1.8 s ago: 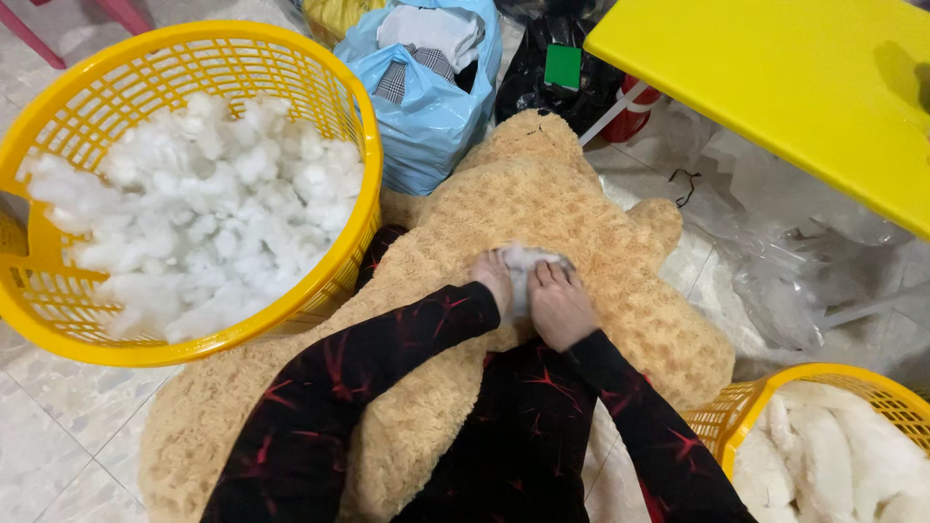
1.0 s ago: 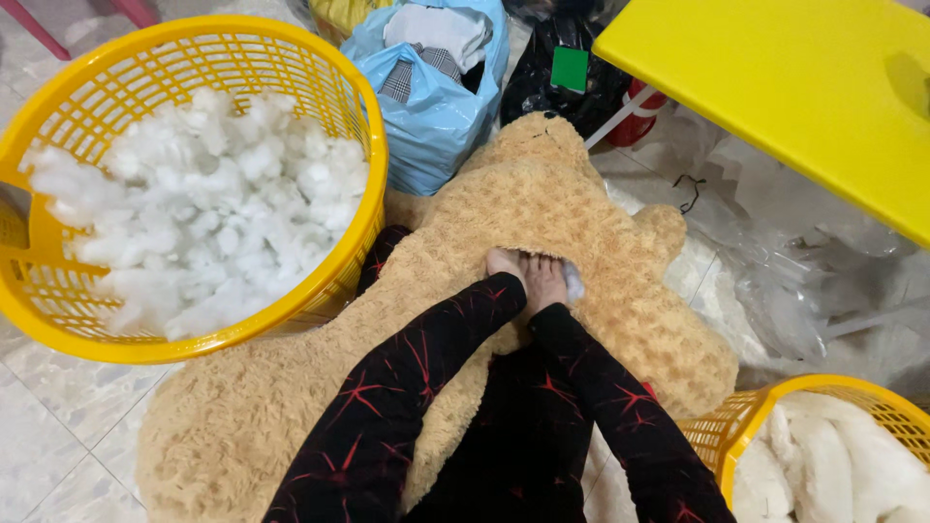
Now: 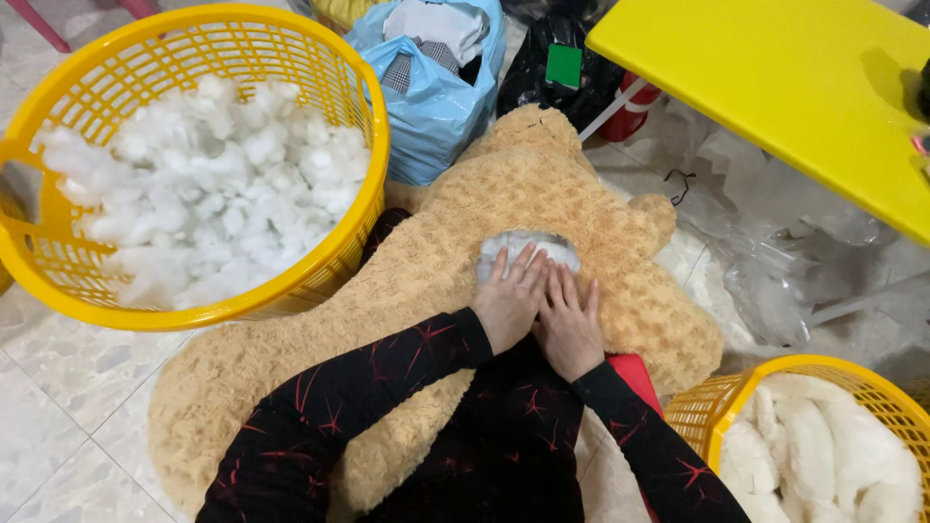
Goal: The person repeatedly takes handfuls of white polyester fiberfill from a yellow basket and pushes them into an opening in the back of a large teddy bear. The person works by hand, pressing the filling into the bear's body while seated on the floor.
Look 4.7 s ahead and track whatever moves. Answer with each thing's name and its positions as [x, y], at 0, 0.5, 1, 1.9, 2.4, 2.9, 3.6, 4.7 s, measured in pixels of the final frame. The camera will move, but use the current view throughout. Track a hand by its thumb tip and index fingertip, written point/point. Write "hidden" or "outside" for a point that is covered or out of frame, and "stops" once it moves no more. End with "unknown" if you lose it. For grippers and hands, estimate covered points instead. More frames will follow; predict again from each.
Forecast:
yellow basket of fiberfill: [196, 170] [196, 170] [230, 186] [187, 174] stops
handful of white fiberfill: hidden hidden hidden hidden [278, 154] [290, 131] [552, 207] hidden
left hand: [536, 309]/[543, 266] [583, 187]/[584, 164] [404, 75]/[393, 56] [307, 226]/[304, 213] [247, 160]/[237, 156] [273, 149]/[272, 149] [525, 214]/[523, 184] [496, 298]/[494, 268]
right hand: [537, 324]/[542, 279] [514, 276]/[519, 244] [339, 181]/[330, 148] [308, 227]/[298, 226] [294, 158]/[275, 144] [280, 137]/[279, 129] [545, 216]/[552, 196] [555, 300]/[556, 277]

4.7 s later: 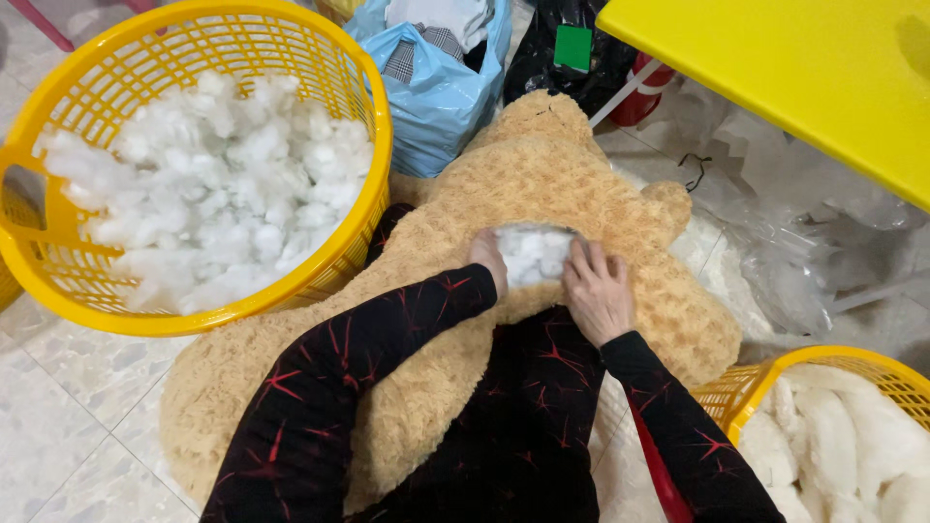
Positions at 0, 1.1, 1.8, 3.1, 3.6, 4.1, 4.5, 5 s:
large tan teddy bear: [480, 269] [480, 261] [473, 257] [476, 259] [485, 265] [462, 258] stops
handful of white fiberfill: hidden hidden hidden hidden hidden hidden [305, 226] [269, 161]
left hand: [503, 282]/[500, 251] [506, 233]/[528, 178] [480, 248]/[481, 233] [511, 271]/[517, 250] [511, 304]/[507, 304] [241, 184]/[241, 183] [232, 231]/[237, 221] [275, 174]/[250, 127]
right hand: [565, 283]/[566, 260] [511, 267]/[522, 231] [478, 195]/[481, 180] [549, 263]/[555, 256] [565, 291]/[565, 286] [331, 194]/[327, 180] [366, 221]/[358, 216] [280, 152]/[300, 153]

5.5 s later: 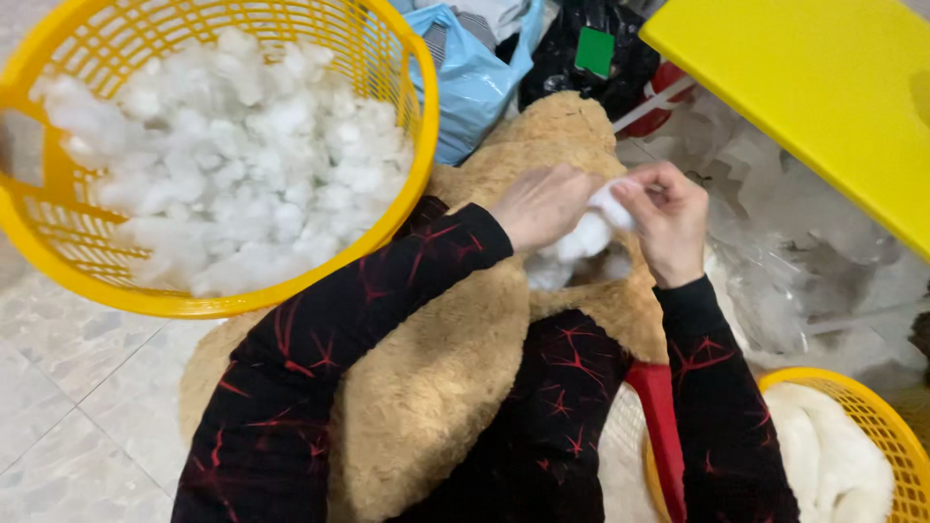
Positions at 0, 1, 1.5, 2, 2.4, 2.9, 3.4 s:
large tan teddy bear: [501, 276] [528, 272] [517, 286] [523, 286] [526, 289] [514, 277] [526, 282]
left hand: [582, 208]/[582, 194] [549, 320]/[550, 300] [518, 314]/[519, 308] [523, 341]/[512, 330] [522, 328]/[540, 311] [540, 287]/[534, 268] [556, 279]/[561, 247]
right hand: [617, 191]/[623, 188] [604, 306]/[606, 302] [543, 330]/[533, 313] [552, 348]/[553, 318] [557, 354]/[561, 348] [593, 304]/[604, 299] [582, 299]/[582, 267]

